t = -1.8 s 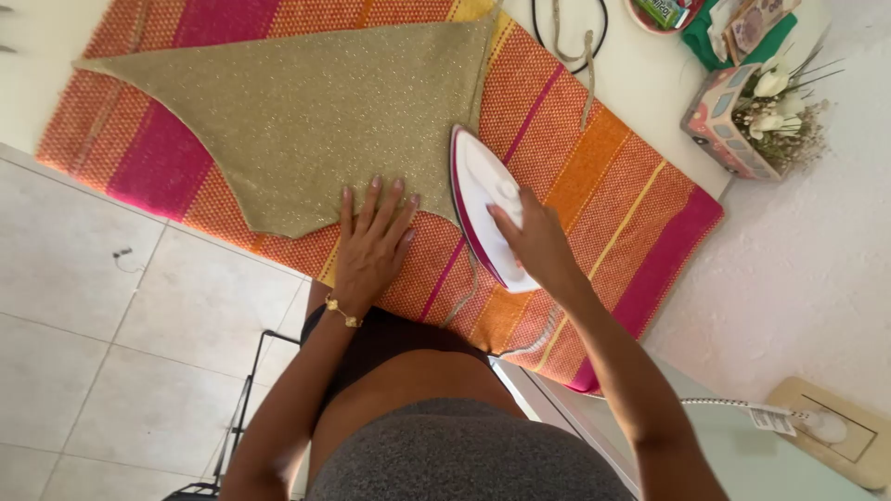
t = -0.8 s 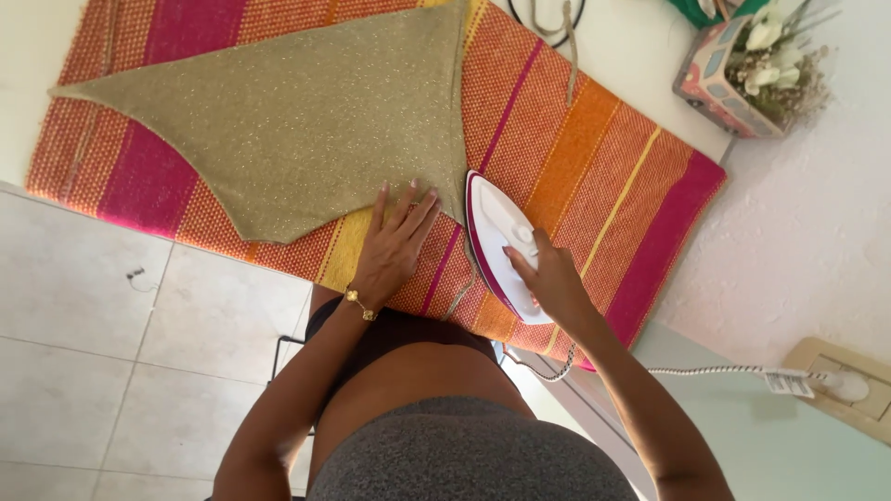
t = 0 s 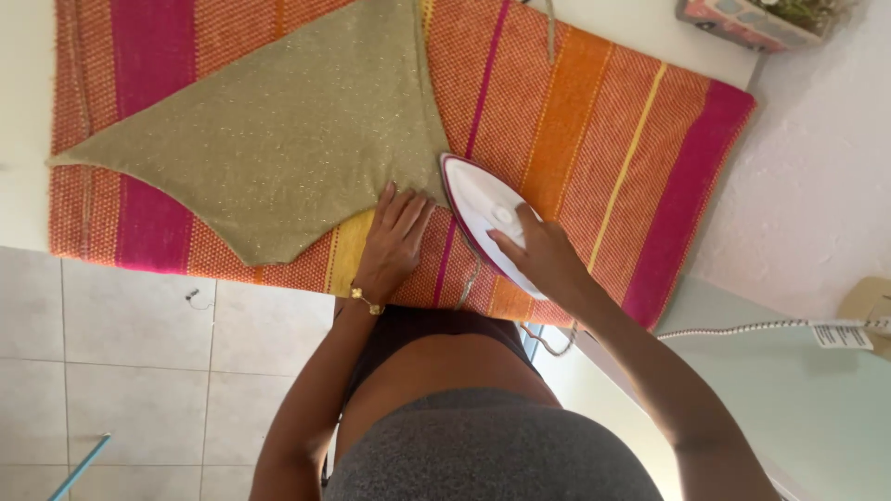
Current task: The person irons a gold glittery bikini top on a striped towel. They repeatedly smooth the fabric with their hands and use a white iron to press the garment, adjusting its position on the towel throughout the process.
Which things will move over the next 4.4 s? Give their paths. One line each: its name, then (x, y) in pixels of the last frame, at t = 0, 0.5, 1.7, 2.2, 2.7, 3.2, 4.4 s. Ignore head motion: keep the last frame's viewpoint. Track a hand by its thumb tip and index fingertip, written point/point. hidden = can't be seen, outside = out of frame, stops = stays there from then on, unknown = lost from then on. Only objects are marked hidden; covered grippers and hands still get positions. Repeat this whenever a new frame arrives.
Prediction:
white and magenta iron: (494, 223) (487, 219) (473, 207) (480, 214) (526, 218) (448, 161) (443, 142)
gold glittery bikini top: (290, 139) (290, 139) (290, 139) (290, 139) (290, 139) (316, 155) (323, 162)
left hand: (414, 218)/(434, 200) (421, 217)/(434, 201) (414, 223)/(431, 202) (416, 220)/(431, 201) (371, 117)/(371, 87) (433, 3)/outside (428, 2)/outside
right hand: (489, 235)/(512, 219) (483, 231)/(507, 213) (468, 221)/(488, 209) (473, 225)/(497, 212) (515, 234)/(540, 225) (438, 162)/(466, 166) (438, 137)/(467, 149)

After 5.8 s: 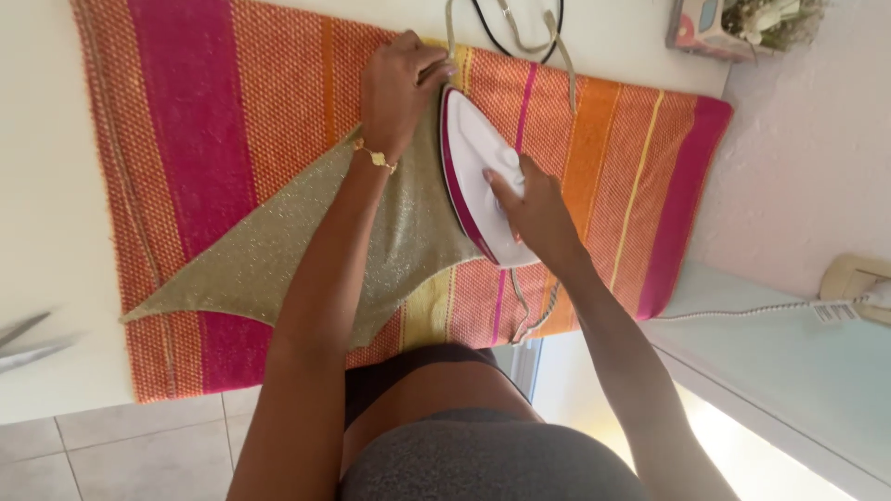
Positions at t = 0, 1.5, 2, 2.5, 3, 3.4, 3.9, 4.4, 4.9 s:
white and magenta iron: (487, 178) (613, 249) stops
gold glittery bikini top: (355, 234) (394, 226) (389, 221) (377, 219) (376, 236) (367, 229) (369, 221) (388, 206) (389, 211)
left hand: (454, 64)/(447, 53) (454, 61)/(448, 55) (436, 61)/(440, 45) (479, 175)/(460, 117) (452, 246)/(446, 206) (463, 220)/(459, 194) (453, 201)/(452, 199) (422, 220)/(430, 210) (413, 296)/(399, 300)
right hand: (487, 170)/(503, 161) (498, 240)/(515, 231) (492, 238)/(505, 233) (488, 237)/(498, 229) (479, 206)/(472, 183) (480, 209)/(477, 192) (478, 202)/(480, 187) (472, 194)/(474, 189) (470, 188)/(473, 183)

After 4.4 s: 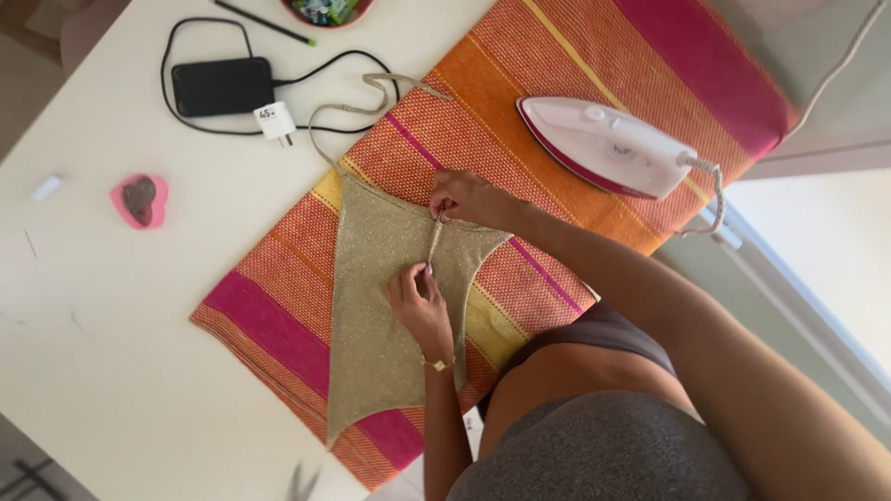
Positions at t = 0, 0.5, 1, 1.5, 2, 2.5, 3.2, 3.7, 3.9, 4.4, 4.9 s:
gold glittery bikini top: (394, 285) (397, 288) (399, 304) (398, 303) (403, 299) (394, 303) stops
left hand: (428, 271)/(423, 262) (480, 322)/(476, 331) (500, 334)/(495, 341) (452, 234)/(406, 214) (504, 239)/(460, 208) (447, 252)/(418, 229) (441, 230)/(430, 226) (434, 227)/(427, 223) (434, 226)/(426, 222) (427, 237)/(432, 225) (425, 234)/(424, 228)
right hand: (444, 222)/(439, 220) (441, 219)/(437, 216) (461, 221)/(441, 199) (502, 239)/(509, 227) (512, 240)/(514, 224) (449, 226)/(427, 210) (443, 221)/(431, 218) (436, 215)/(432, 213) (432, 217)/(428, 213) (435, 220)/(433, 211) (463, 223)/(459, 216)

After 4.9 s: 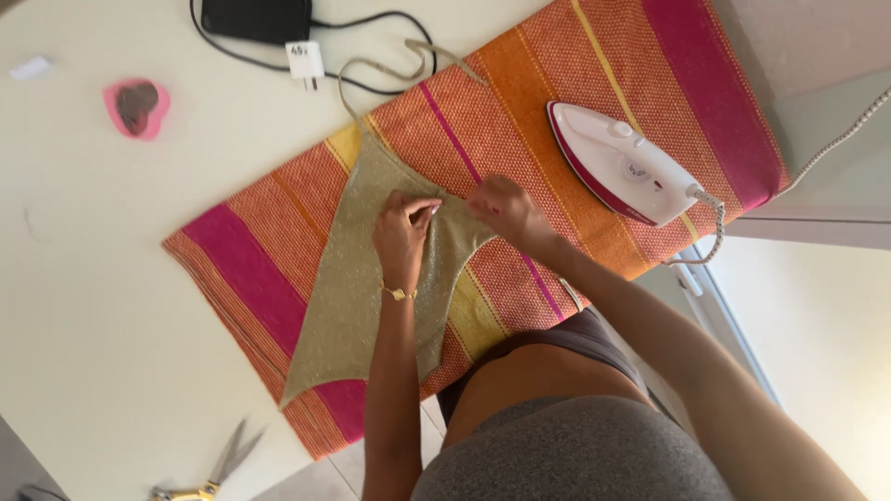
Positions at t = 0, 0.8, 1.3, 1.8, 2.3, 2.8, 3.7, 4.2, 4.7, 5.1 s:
gold glittery bikini top: (383, 276) (390, 277) (387, 277) (390, 277) (387, 278) (386, 276) (393, 266) (386, 260) stops
left hand: (432, 211)/(433, 204) (430, 209)/(435, 207) (430, 209)/(435, 207) (430, 209)/(437, 206) (429, 208)/(435, 204) (430, 219)/(427, 191) (539, 254)/(513, 209) (472, 218)/(480, 205) (470, 223)/(474, 217) (470, 222)/(474, 215)
right hand: (470, 208)/(468, 201) (456, 321)/(450, 325) (439, 340)/(435, 336) (433, 325)/(419, 284) (444, 379)/(416, 356) (492, 229)/(498, 196) (592, 182)/(602, 153) (496, 228)/(499, 212) (487, 217)/(488, 210) (488, 215)/(485, 208)

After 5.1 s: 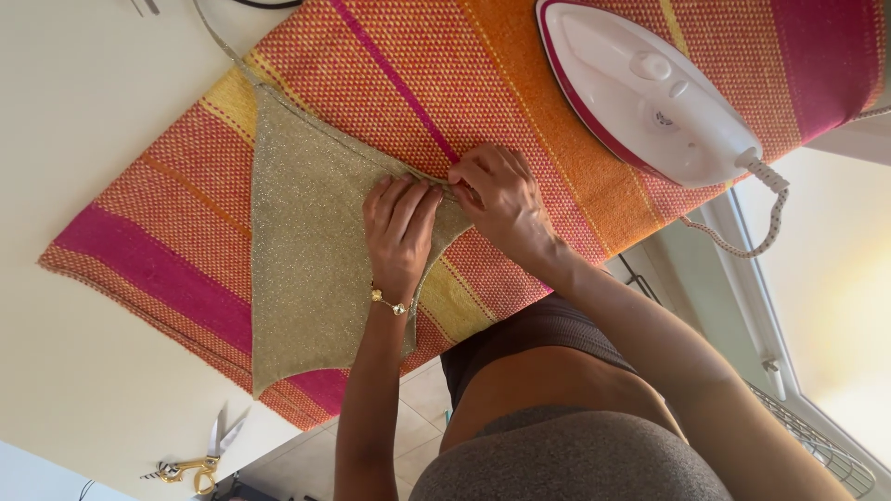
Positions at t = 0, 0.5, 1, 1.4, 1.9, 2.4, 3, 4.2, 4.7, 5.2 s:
white and magenta iron: (647, 97) (647, 97) (647, 97) (647, 97) (647, 97) outside (707, 89) stops
right hand: (457, 184)/(452, 176) (451, 187)/(448, 179) (453, 186)/(449, 177) (458, 177)/(455, 173) (621, 123)/(684, 71) (716, 31)/outside (670, 140)/(775, 126) (452, 181)/(450, 177) (446, 184)/(444, 179) (444, 178)/(444, 175)

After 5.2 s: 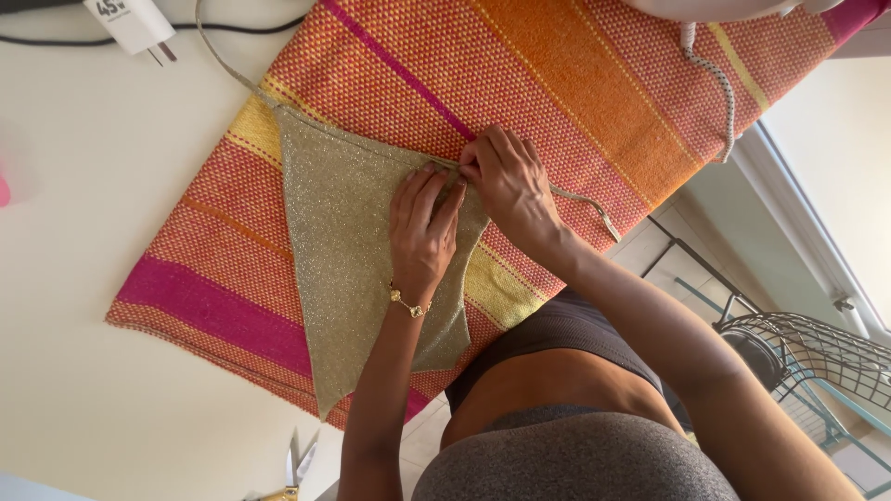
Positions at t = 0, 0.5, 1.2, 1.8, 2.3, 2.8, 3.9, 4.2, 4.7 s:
left hand: (457, 196)/(463, 183) (459, 197)/(459, 185) (454, 195)/(456, 186) (437, 165)/(441, 157) (461, 175)/(466, 172) (467, 183)/(472, 180) (463, 171)/(459, 164) stops
right hand: (468, 166)/(468, 162) (466, 167)/(465, 162) (464, 164)/(465, 161) (454, 175)/(459, 161) (499, 188)/(509, 173) (507, 188)/(515, 178) (504, 190)/(514, 187) (466, 230)/(464, 222) (485, 170)/(482, 160)

